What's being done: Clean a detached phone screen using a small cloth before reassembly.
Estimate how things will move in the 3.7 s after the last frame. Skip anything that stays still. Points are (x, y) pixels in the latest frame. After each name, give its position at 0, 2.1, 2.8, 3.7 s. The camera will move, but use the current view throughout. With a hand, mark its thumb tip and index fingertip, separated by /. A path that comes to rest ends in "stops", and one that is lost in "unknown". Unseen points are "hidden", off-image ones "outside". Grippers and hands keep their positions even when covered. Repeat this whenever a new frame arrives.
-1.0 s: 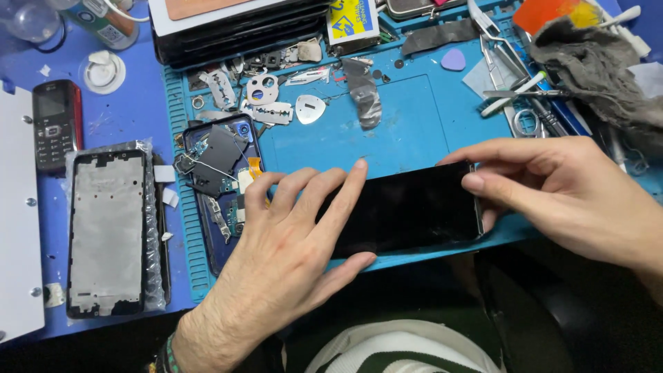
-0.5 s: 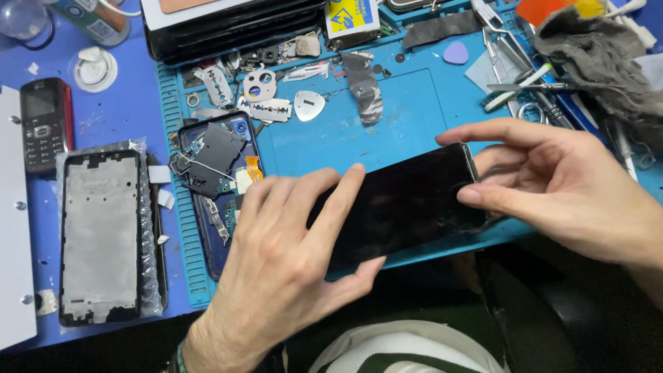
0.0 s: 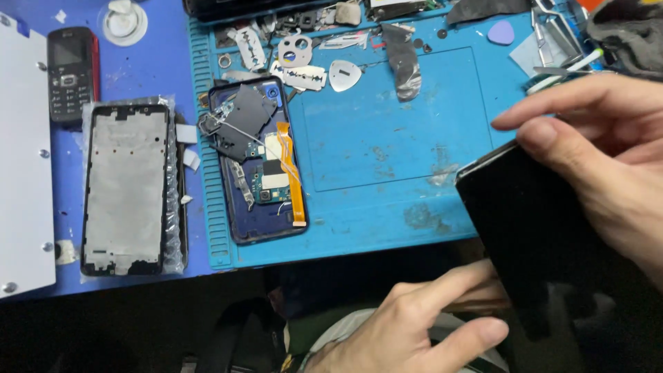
black detached phone screen: (544, 247) (371, 333) (358, 317) (443, 231)
small gray cleaning cloth: (634, 36) (394, 231) (642, 287) (627, 253)
left hand: (492, 333)/(508, 262) (390, 350)/(412, 319) (379, 342)/(400, 313) (395, 159)/(475, 138)
right hand: (530, 126)/(512, 128) (363, 181)/(371, 163) (564, 195)/(549, 195) (612, 213)/(573, 209)

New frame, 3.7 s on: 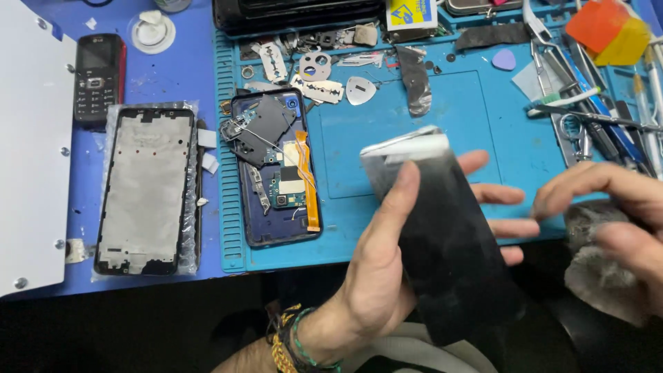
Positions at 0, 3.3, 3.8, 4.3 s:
black detached phone screen: (443, 236) (421, 219) (421, 219) (430, 237)
small gray cleaning cloth: (605, 265) hidden hidden (528, 227)
right hand: (594, 229)/(559, 223) (184, 258)/(188, 272) unknown

